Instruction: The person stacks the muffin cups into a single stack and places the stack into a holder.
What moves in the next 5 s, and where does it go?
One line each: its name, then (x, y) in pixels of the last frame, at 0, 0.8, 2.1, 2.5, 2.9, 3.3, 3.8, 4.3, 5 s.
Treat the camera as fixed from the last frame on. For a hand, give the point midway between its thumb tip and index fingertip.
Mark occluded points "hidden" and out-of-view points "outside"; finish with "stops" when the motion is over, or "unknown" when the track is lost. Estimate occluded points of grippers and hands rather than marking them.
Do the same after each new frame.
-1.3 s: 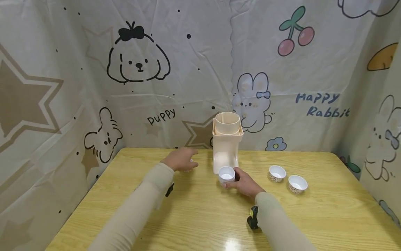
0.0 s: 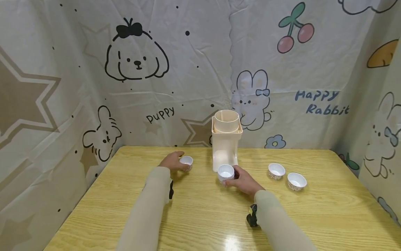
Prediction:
white patterned muffin cup: (186, 163) (186, 162) (195, 159) (204, 157) (206, 158) (217, 159) (226, 164) (227, 168) (226, 170)
left hand: (187, 159) (188, 161) (196, 158) (205, 157) (209, 157) (220, 158) (228, 163) (229, 167) (229, 167)

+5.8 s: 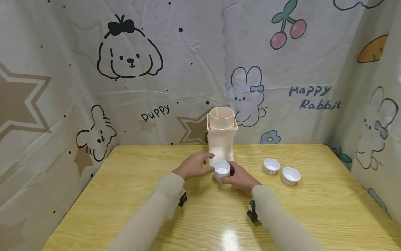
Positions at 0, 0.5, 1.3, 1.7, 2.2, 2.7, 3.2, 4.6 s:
white patterned muffin cup: (291, 176) (291, 176) (291, 176) (291, 176) (291, 176) (290, 176) (289, 175) (290, 154)
left hand: (214, 161) (212, 163) (223, 167) (224, 169) stops
right hand: (220, 171) (237, 162) (261, 161) (274, 159) (280, 165) (284, 173) (283, 172) (285, 153)

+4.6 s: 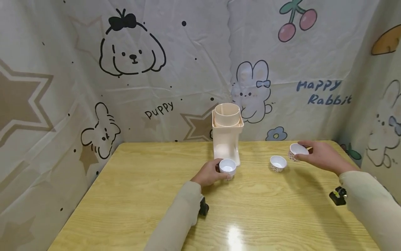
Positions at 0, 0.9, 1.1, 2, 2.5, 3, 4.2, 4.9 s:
white patterned muffin cup: (298, 152) (261, 153) (251, 156) (227, 162) (226, 162) (227, 166) stops
right hand: (292, 150) (255, 152) (245, 154) (224, 159) (223, 160) (224, 159) (256, 154) (271, 153)

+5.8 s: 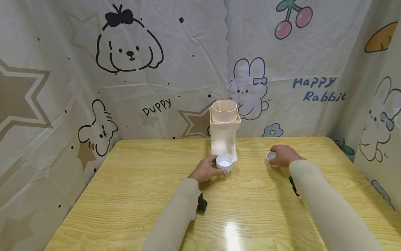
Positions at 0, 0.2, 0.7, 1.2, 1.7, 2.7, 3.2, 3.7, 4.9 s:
white patterned muffin cup: (273, 159) (273, 159) (272, 158) (264, 154) (253, 151) (232, 149) (224, 155) (224, 158) (221, 162)
right hand: (267, 156) (267, 156) (267, 156) (259, 153) (248, 150) (227, 148) (220, 154) (220, 157) (235, 149)

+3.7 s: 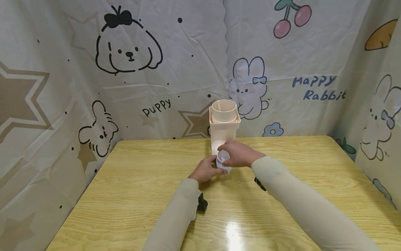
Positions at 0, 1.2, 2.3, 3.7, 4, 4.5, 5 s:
white patterned muffin cup: (224, 169) (221, 168) (214, 170) (213, 168) (206, 161) (197, 154) (188, 143)
white patterned muffin cup: (224, 158) (221, 162) (213, 164) (212, 162) (205, 154) (196, 147) (188, 135)
left hand: (225, 164) (222, 163) (214, 166) (214, 161) (208, 154) (198, 148) (192, 134)
right hand: (220, 157) (235, 149) (229, 157) stops

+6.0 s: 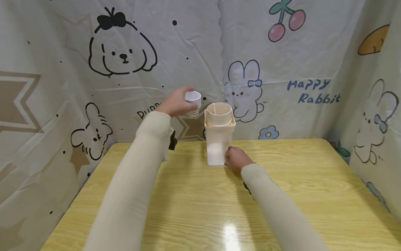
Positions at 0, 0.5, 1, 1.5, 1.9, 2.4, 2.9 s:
white patterned muffin cup: (194, 109) (218, 104) hidden hidden hidden hidden hidden
white patterned muffin cup: (193, 100) (218, 93) (222, 98) (221, 101) (221, 103) (221, 104) (222, 108)
left hand: (195, 99) (220, 95) (223, 99) (223, 103) (221, 104) stops

